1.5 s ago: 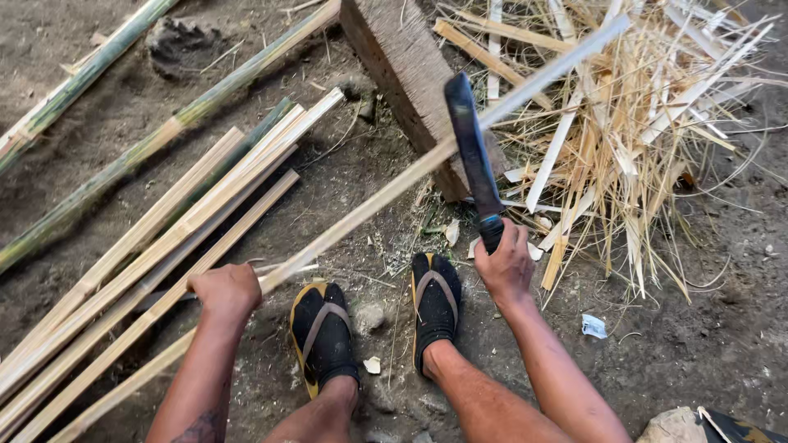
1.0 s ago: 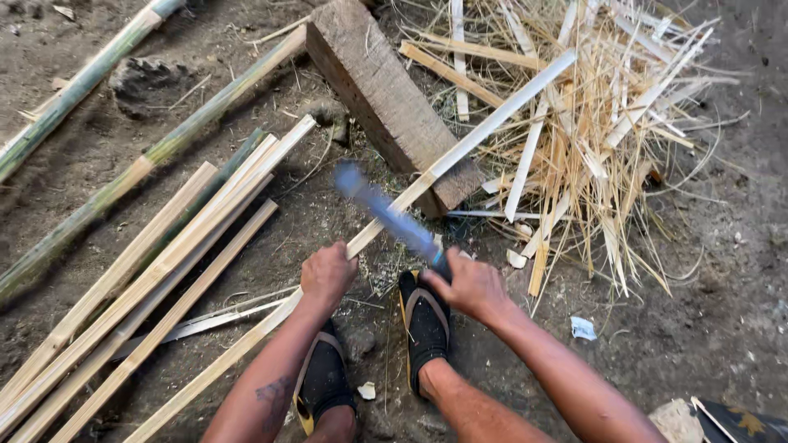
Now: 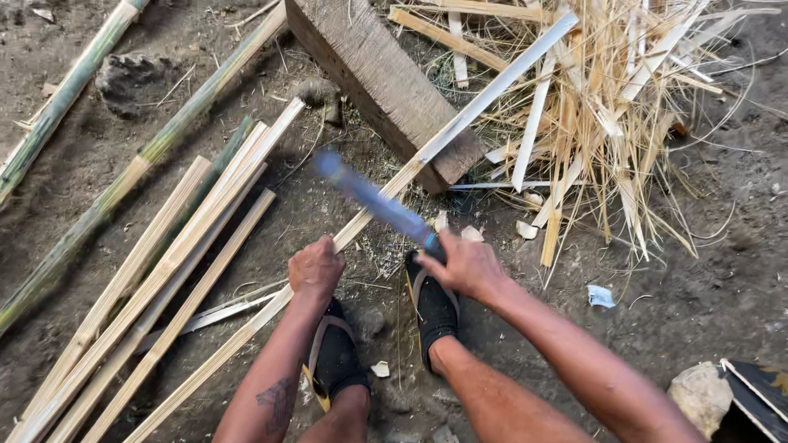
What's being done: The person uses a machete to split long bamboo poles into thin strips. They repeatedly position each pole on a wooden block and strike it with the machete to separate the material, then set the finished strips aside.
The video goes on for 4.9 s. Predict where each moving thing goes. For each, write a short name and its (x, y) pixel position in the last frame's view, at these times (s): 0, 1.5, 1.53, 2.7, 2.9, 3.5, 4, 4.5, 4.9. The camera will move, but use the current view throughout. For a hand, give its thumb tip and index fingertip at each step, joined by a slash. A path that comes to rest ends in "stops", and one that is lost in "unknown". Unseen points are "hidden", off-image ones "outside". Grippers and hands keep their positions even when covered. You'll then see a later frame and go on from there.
machete with dark handle: (382, 207) (598, 83) (608, 88) (378, 216) (459, 137) (460, 139) (547, 92) (384, 223) (453, 129)
pale bamboo strip: (335, 246) (299, 261) (300, 261) (332, 242) (297, 264) (292, 274) (298, 259) (330, 253) (315, 258)
left hand: (336, 251)/(326, 251) (303, 267)/(293, 275) (309, 264)/(297, 268) (325, 260)/(313, 262) (295, 277)/(283, 278) (296, 279)/(287, 284) (306, 268)/(288, 259) (344, 243)/(335, 250) (320, 263)/(312, 267)
right hand: (427, 249)/(453, 232) (566, 151)/(575, 170) (567, 153)/(576, 172) (431, 254)/(453, 233) (479, 200)/(505, 194) (475, 207)/(496, 208) (537, 187)/(559, 181) (438, 252)/(467, 241) (482, 194)/(509, 197)

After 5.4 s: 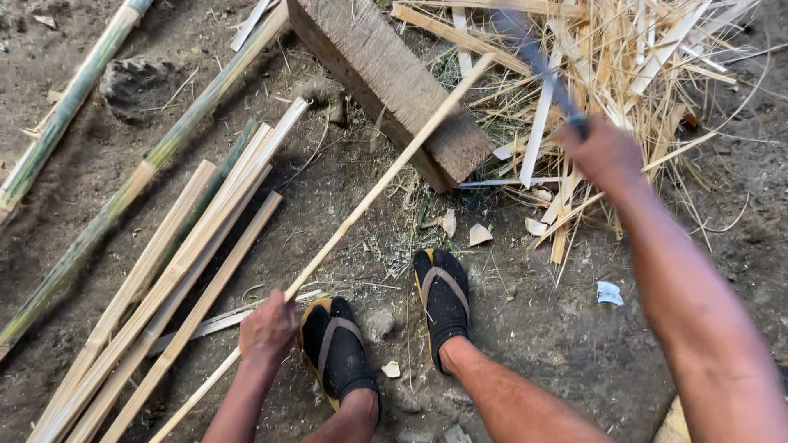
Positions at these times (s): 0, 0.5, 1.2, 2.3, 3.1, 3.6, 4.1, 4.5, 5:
machete with dark handle: (542, 68) (369, 204) (435, 130) (380, 203) (419, 126) (340, 250) (484, 124) (355, 249) (440, 147)
pale bamboo strip: (289, 293) (319, 248) (310, 267) (326, 249) (282, 285) (295, 266) (262, 307) (305, 267) (289, 273)
left hand: (293, 299)/(282, 302) (334, 240)/(324, 252) (320, 266)/(310, 278) (344, 253)/(333, 260) (294, 282)/(280, 300) (309, 252)/(296, 265) (283, 289)/(274, 301) (307, 267)/(297, 277) (309, 278)/(287, 249)
right hand: (552, 133)/(580, 133) (422, 256)/(451, 250) (458, 187)/(487, 185) (421, 252)/(450, 240) (457, 186)/(476, 192) (397, 274)/(412, 258) (498, 181)/(519, 191) (412, 280)/(433, 264) (466, 211)/(494, 212)

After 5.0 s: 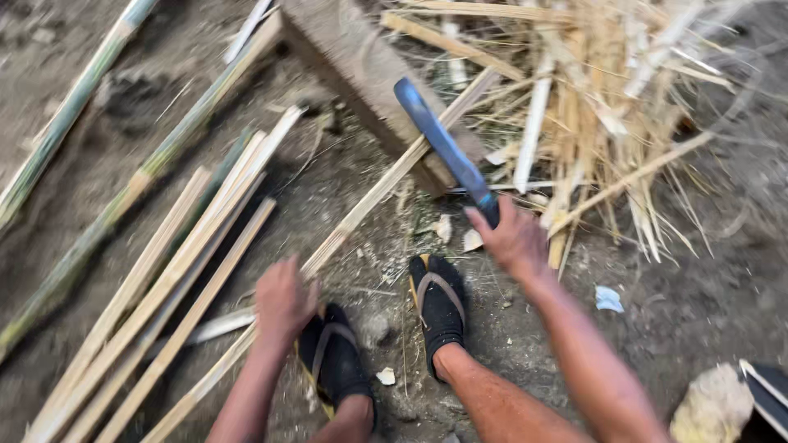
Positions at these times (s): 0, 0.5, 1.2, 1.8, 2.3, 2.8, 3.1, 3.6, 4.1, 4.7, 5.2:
machete with dark handle: (446, 150) (369, 177) (241, 266) (263, 249) (272, 236) (283, 174) (311, 214) (264, 223) (296, 233) (377, 226) (418, 202)
pale bamboo strip: (299, 277) (223, 351) (144, 408) (174, 305) stops
long split bamboo with green skin and white inside: (139, 182) (139, 182) (139, 182) (139, 182) outside (177, 294) (241, 267) (262, 281) (297, 201) (385, 157) (446, 111)
left hand: (319, 282)/(298, 253) (249, 294)/(249, 291) (148, 338)/(136, 331) (104, 289)/(50, 281) (2, 287)/(7, 290) (223, 231)/(219, 253) (224, 246)/(193, 228) (241, 335)/(244, 320) (239, 368)/(178, 354) (307, 323)/(293, 319) (348, 296)/(324, 247)
right hand: (474, 213)/(502, 213) (407, 243)/(425, 234) (296, 307)/(320, 289) (307, 294)/(324, 283) (318, 288)/(333, 276) (324, 256)/(334, 248) (325, 256)/(337, 246) (323, 295)/(336, 270) (335, 323)/(352, 299) (395, 315)/(409, 294) (468, 270)/(487, 242)

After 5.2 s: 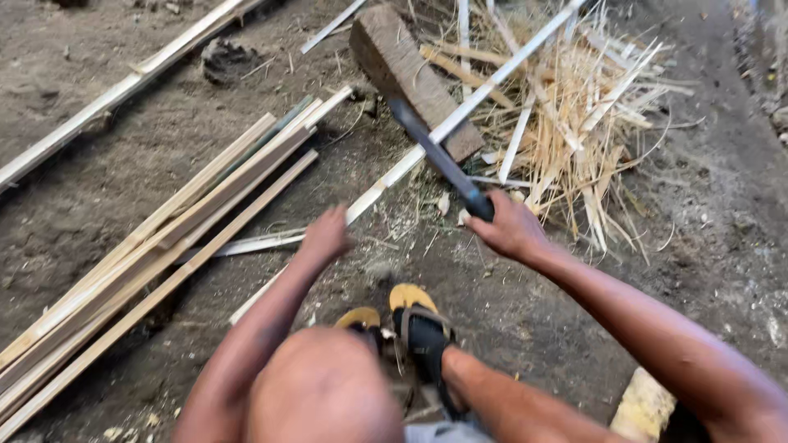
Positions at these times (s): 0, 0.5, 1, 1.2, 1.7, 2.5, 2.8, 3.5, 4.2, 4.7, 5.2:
machete with dark handle: (441, 158) (439, 128) (417, 154) (372, 208) (427, 142) (418, 145) (418, 145) (376, 183) (439, 130) (424, 133) (449, 138)
long split bamboo with green skin and white inside: (474, 101) (482, 70) (491, 62) (502, 62) (495, 63) (475, 80) (477, 73) (456, 96) (431, 116) (411, 131) (427, 140)
left hand: (354, 239)/(344, 192) (333, 226)/(313, 224) (316, 238)/(302, 236) (316, 233)/(309, 235) (308, 236)/(300, 237) (288, 250)/(275, 252) (307, 231)/(291, 224) (261, 267)/(245, 273) (298, 234)/(282, 234) (271, 241)/(255, 243) (271, 260)/(260, 259)
right hand: (469, 220)/(488, 204) (459, 188)/(479, 182) (434, 201)/(454, 202) (431, 221)/(450, 214) (452, 192)/(475, 184) (439, 206)/(459, 197) (431, 199)/(448, 208) (429, 213)/(445, 209) (455, 172)/(478, 170) (440, 171)/(465, 170) (464, 184)/(489, 184)

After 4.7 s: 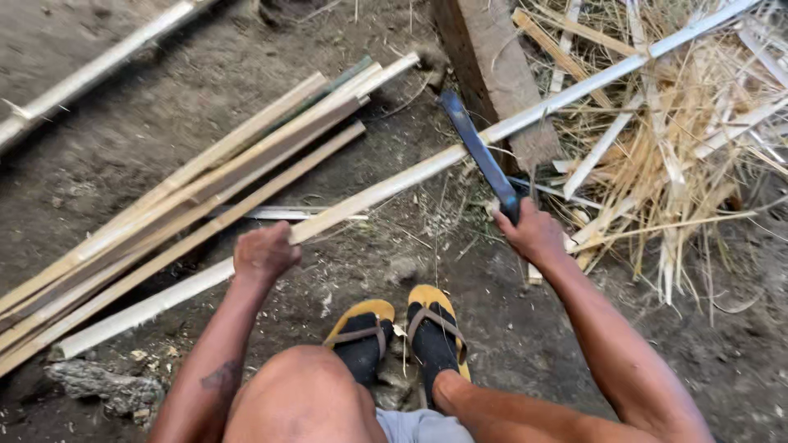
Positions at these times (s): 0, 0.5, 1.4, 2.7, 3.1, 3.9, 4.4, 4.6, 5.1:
machete with dark handle: (481, 156) (508, 163) (468, 164) (445, 188) (461, 184) (491, 165) (502, 170) (433, 200) (517, 148)
long split bamboo with green skin and white inside: (468, 148) (483, 161) (453, 158) (426, 177) (409, 191) (382, 201) (366, 203) (379, 206) (371, 207)
left hand: (296, 239)/(280, 238) (293, 258)/(282, 254) (375, 207)/(364, 200) (371, 216)/(356, 216) (337, 236)/(328, 233) (302, 246)/(289, 240) (286, 250)/(273, 246) (310, 254)/(301, 250) (342, 239)/(323, 225)
right hand: (489, 204)/(518, 206) (512, 220)/(540, 224) (470, 223)/(488, 220) (462, 241)/(481, 248) (478, 240)/(494, 244) (512, 217)/(543, 215) (517, 224)/(543, 229) (450, 257)/(473, 246) (510, 209)/(524, 223)

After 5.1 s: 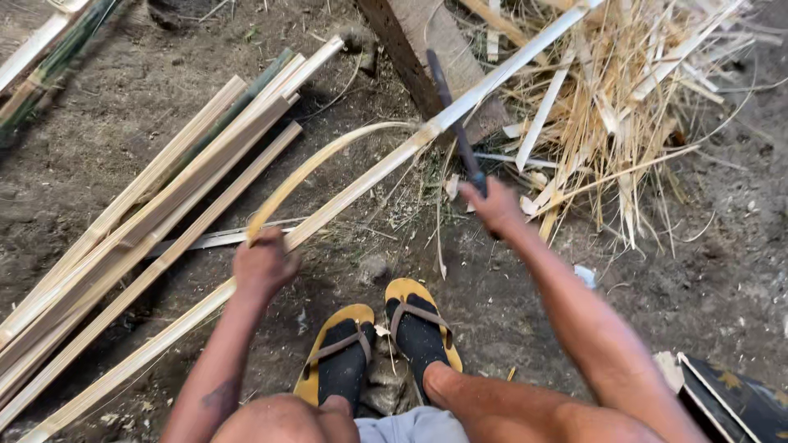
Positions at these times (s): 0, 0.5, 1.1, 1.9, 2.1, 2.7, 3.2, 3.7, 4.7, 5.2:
machete with dark handle: (457, 126) (457, 136) (465, 146) (371, 223) (431, 147) (357, 220) (412, 173) (392, 178) (422, 159) (395, 181)
long split bamboo with green skin and white inside: (323, 215) (272, 258) (225, 313) (283, 261) (261, 263) (278, 262) (250, 279) (228, 286) (208, 304) (226, 299)
left hand: (300, 255)/(276, 246) (261, 280)/(243, 271) (285, 269)/(270, 260) (307, 241)/(298, 238) (282, 249)/(276, 251) (291, 249)/(282, 255) (318, 242)/(306, 231) (290, 250)/(280, 251) (292, 250)/(279, 254) (310, 249)/(295, 252)
right hand: (462, 189)/(479, 200) (473, 189)/(494, 190) (476, 205)/(488, 214) (431, 237)/(446, 218) (451, 208)/(472, 208) (413, 256)/(431, 235) (424, 238)/(449, 234) (424, 235)/(442, 226) (438, 221)/(458, 226) (425, 241)/(449, 230)

